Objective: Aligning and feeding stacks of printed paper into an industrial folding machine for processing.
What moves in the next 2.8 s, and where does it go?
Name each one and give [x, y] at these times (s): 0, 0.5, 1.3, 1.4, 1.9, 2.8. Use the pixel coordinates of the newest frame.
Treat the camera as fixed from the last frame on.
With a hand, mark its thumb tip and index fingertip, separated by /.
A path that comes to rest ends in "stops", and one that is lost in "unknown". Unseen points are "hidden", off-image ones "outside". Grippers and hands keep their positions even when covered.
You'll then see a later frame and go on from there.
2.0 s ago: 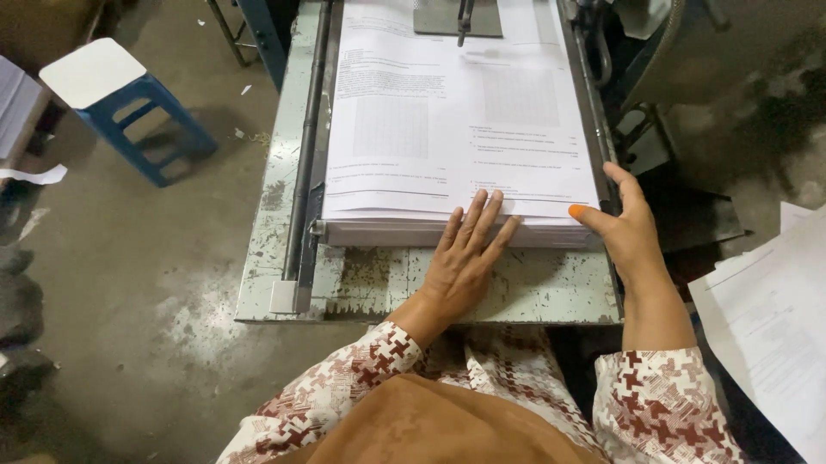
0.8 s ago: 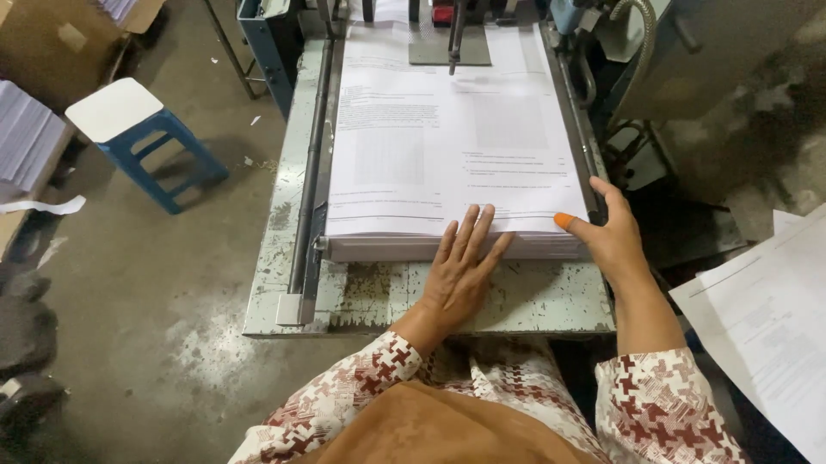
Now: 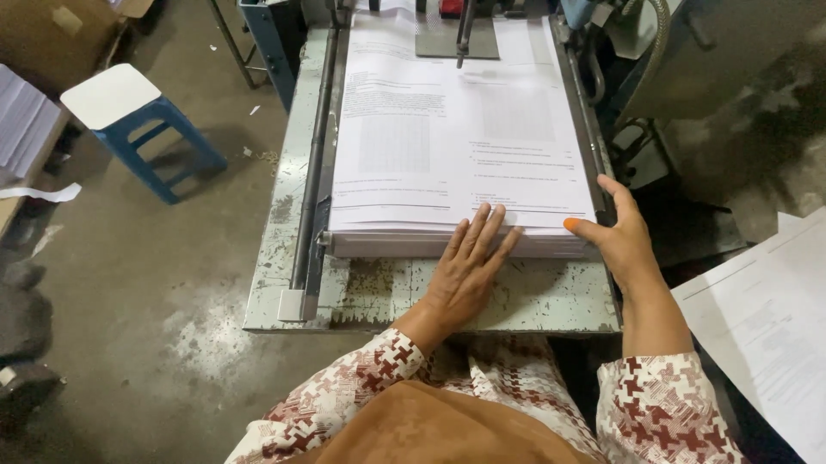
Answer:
right hand: [562, 222]/[600, 179] [558, 226]/[602, 181] [562, 220]/[602, 181] [562, 220]/[603, 180] [569, 215]/[602, 179] [571, 207]/[608, 178]

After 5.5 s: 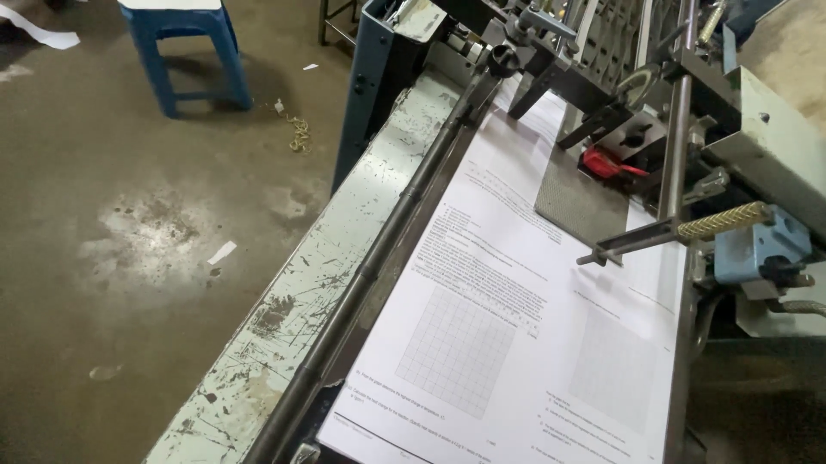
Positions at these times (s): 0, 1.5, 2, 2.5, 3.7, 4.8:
stack of printed paper sheets: [523, 322] [523, 322] [513, 307] [482, 248] [516, 280] [518, 280]

